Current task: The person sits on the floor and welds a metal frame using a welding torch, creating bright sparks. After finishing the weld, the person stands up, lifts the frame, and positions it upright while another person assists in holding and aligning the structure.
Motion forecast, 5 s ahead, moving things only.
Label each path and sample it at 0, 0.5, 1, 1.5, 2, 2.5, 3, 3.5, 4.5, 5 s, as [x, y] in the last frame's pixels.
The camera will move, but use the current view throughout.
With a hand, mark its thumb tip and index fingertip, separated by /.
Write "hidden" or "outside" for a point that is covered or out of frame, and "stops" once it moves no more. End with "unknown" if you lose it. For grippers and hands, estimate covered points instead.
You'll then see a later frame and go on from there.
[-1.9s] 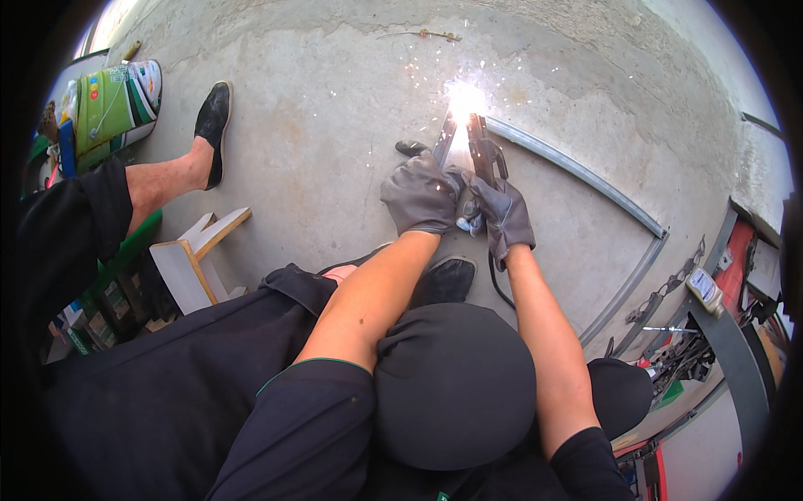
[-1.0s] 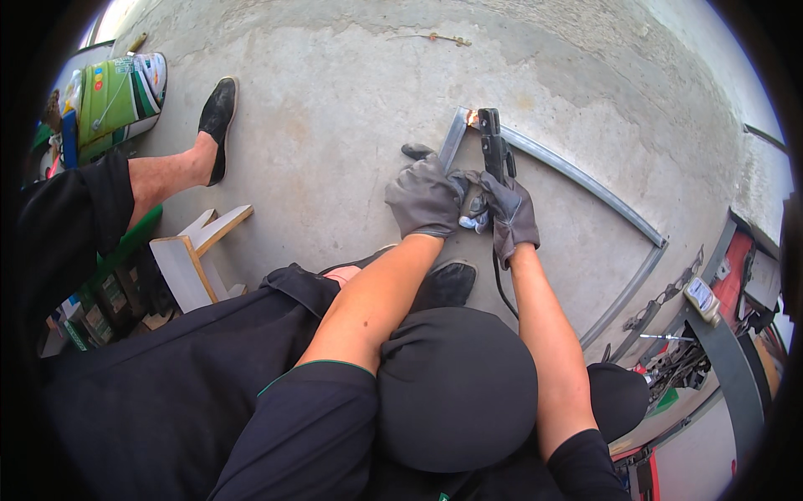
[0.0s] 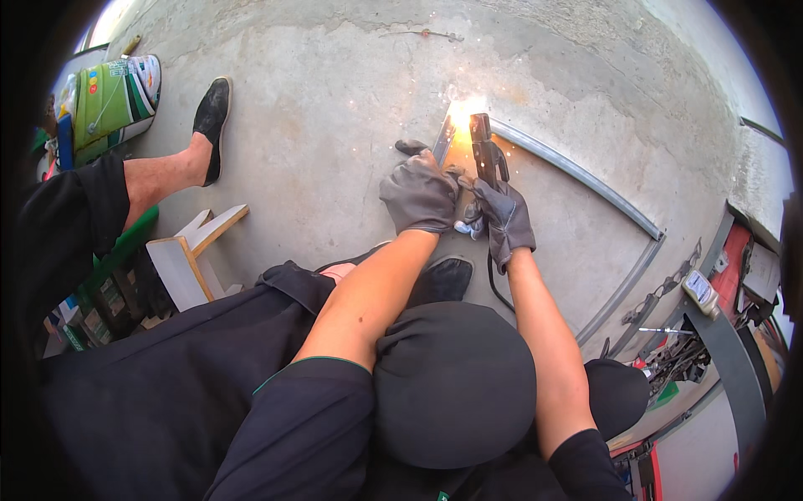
black welding electrode holder with cable: [484, 148] [524, 143] [484, 148] [626, 203] [646, 374] [635, 392] [591, 433] [576, 434] [552, 424] [566, 406]
ladder-like metal frame: [550, 238] [543, 238] [540, 241] [520, 249] [472, 272] [424, 334] stops
left hand: [440, 166]/[420, 157] [450, 167]/[419, 165] [451, 168]/[422, 164] [442, 165]/[398, 149] [428, 152]/[384, 139] [329, 177]/[304, 180] [322, 139]/[290, 140] [433, 226]/[407, 221] [468, 205]/[450, 201] [446, 198]/[424, 198]
right hand: [477, 177]/[470, 186] [512, 173]/[491, 180] [480, 173]/[465, 185] [608, 244]/[610, 255] [628, 377]/[625, 379] [613, 392]/[611, 395] [572, 421]/[574, 419] [555, 429]/[555, 433] [538, 411]/[530, 413] [524, 409]/[519, 410]

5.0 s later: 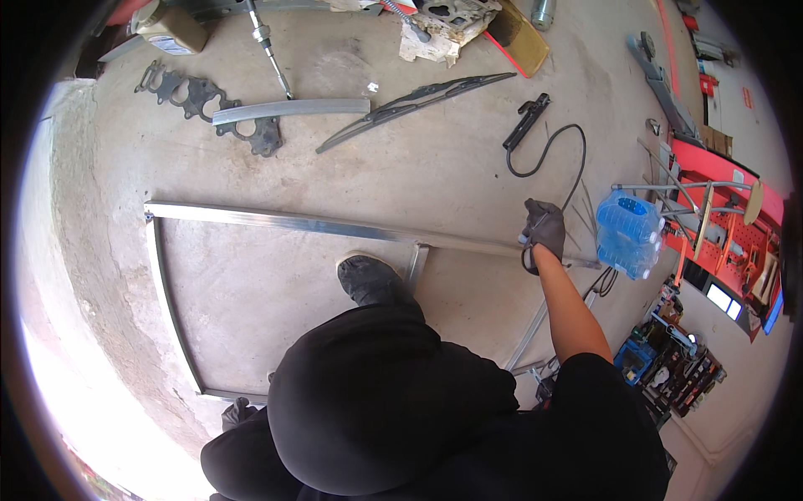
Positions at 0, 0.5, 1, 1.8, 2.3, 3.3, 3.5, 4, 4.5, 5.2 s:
ladder-like metal frame: [376, 313] [376, 313] [376, 313] [376, 313] [376, 313] [376, 313] [376, 313] [376, 313] [376, 313] [418, 259]
left hand: [237, 394]/[239, 408] [313, 416]/[319, 413] outside outside outside unknown
right hand: [526, 201]/[530, 203] [486, 295]/[487, 283] [587, 477]/[583, 468] [629, 374]/[620, 375] [557, 298]/[542, 305] [674, 237]/[660, 244] [612, 246]/[590, 245] [573, 327]/[562, 327] [450, 448]/[446, 459] [378, 290]/[349, 276]

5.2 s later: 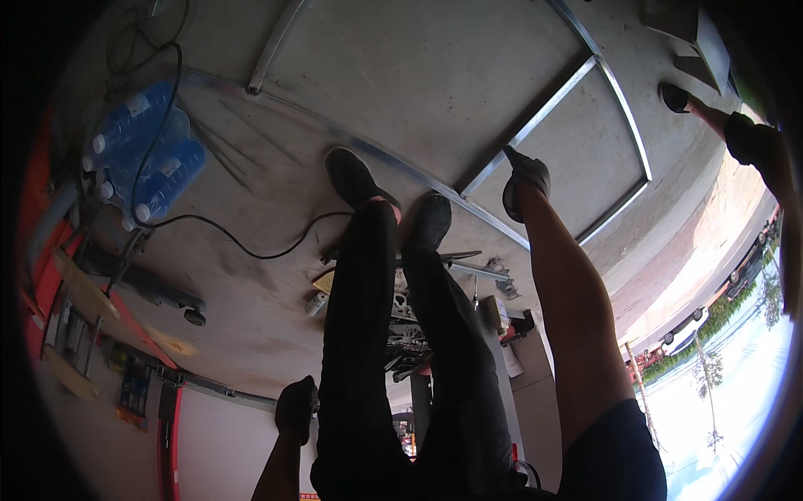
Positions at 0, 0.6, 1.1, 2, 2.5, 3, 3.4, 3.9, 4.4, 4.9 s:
ladder-like metal frame: [445, 106] [473, 104] [528, 146] [568, 173] [568, 165] [722, 296] hidden hidden hidden hidden
left hand: [313, 384]/[309, 396] [446, 280]/[461, 225] [537, 305]/[526, 294] unknown
right hand: [506, 149]/[515, 167] [536, 178]/[529, 178] [637, 332]/[636, 315] [637, 372]/[644, 363] [655, 408]/[662, 394] unknown

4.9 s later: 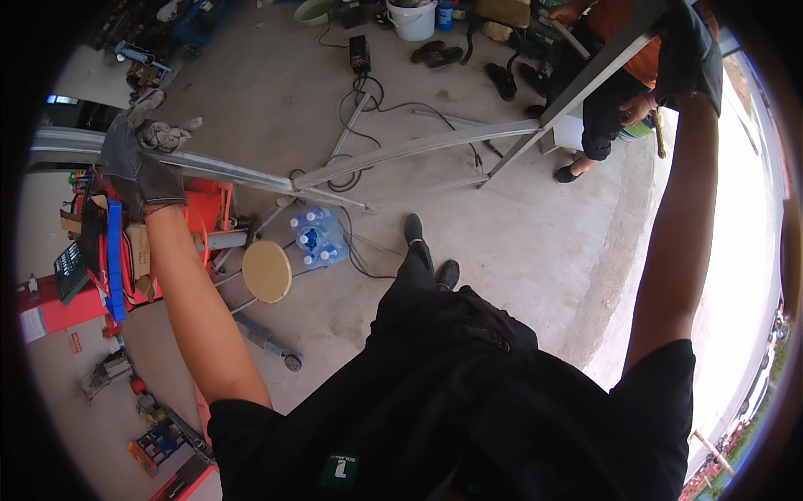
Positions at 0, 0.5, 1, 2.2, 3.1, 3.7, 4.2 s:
ladder-like metal frame: [420, 144] [389, 146] [380, 139] [378, 150] [364, 108] [414, 125] [447, 148]
left hand: [124, 103]/[157, 85] [124, 109]/[157, 88] [122, 127]/[156, 105] [82, 96]/[110, 82] [109, 72]/[142, 50] [97, 119]/[125, 96] [107, 112]/[131, 95]

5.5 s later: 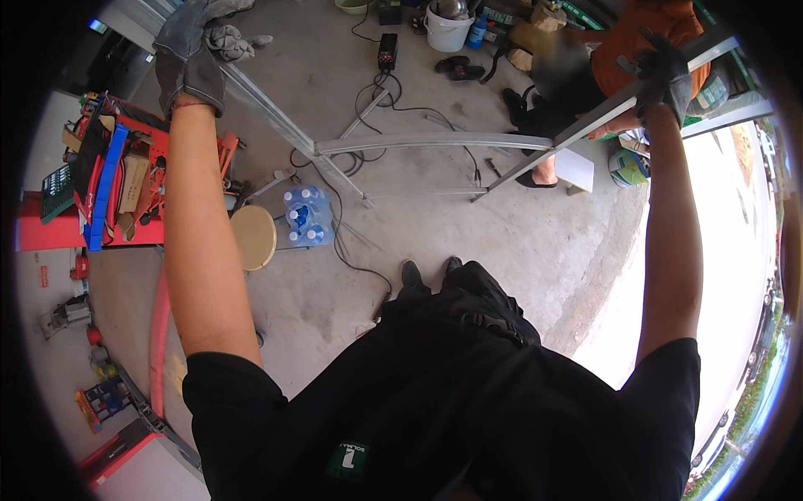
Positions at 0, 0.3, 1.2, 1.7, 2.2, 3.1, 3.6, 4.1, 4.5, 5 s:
ladder-like metal frame: [433, 138] [444, 136] [424, 145] [441, 178] [448, 182] [440, 147] [460, 63] [460, 81] [472, 110] [451, 146]
left hand: [204, 4]/[243, 2] [191, 8]/[231, 4] [447, 161]/[436, 154] [460, 147]/[450, 146] [493, 145]/[472, 141] [452, 148]/[445, 140] [487, 126]/[481, 95] [196, 24]/[224, 18] [202, 5]/[236, 2] [185, 38]/[224, 36]
right hand: [652, 44]/[640, 32] [651, 43]/[639, 33] [587, 140]/[583, 143] [477, 184]/[480, 191] [471, 175]/[472, 180] [571, 148]/[559, 145] [603, 10]/outside [619, 20]/[609, 17] [631, 39]/[624, 23] [657, 77]/[655, 48]

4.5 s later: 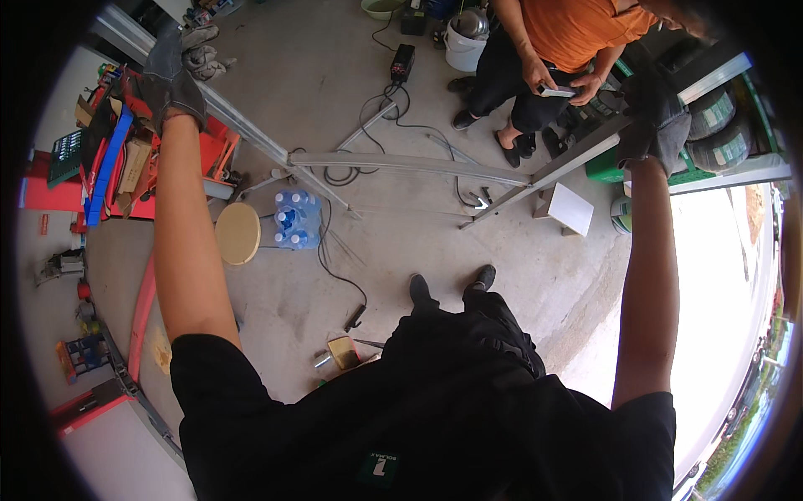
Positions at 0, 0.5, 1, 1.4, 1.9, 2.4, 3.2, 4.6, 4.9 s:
ladder-like metal frame: [414, 160] [378, 205] [424, 257] [466, 288] [453, 288] [441, 277] [473, 273] [443, 238] [451, 305]
left hand: [168, 33]/[202, 27] [143, 78]/[181, 71] [154, 121]/[201, 113] [153, 137]/[199, 131] [174, 123]/[220, 124] [193, 124]/[239, 131] [180, 109]/[220, 106] [158, 133]/[190, 133] [185, 135]/[215, 135]
right hand: [634, 79]/[629, 58] [658, 129]/[663, 94] [682, 205]/[687, 201] [675, 214]/[689, 196] [704, 219]/[697, 200] [704, 203]/[698, 184] [690, 180]/[679, 168] [552, 371]/[564, 350] [709, 259]/[710, 235]

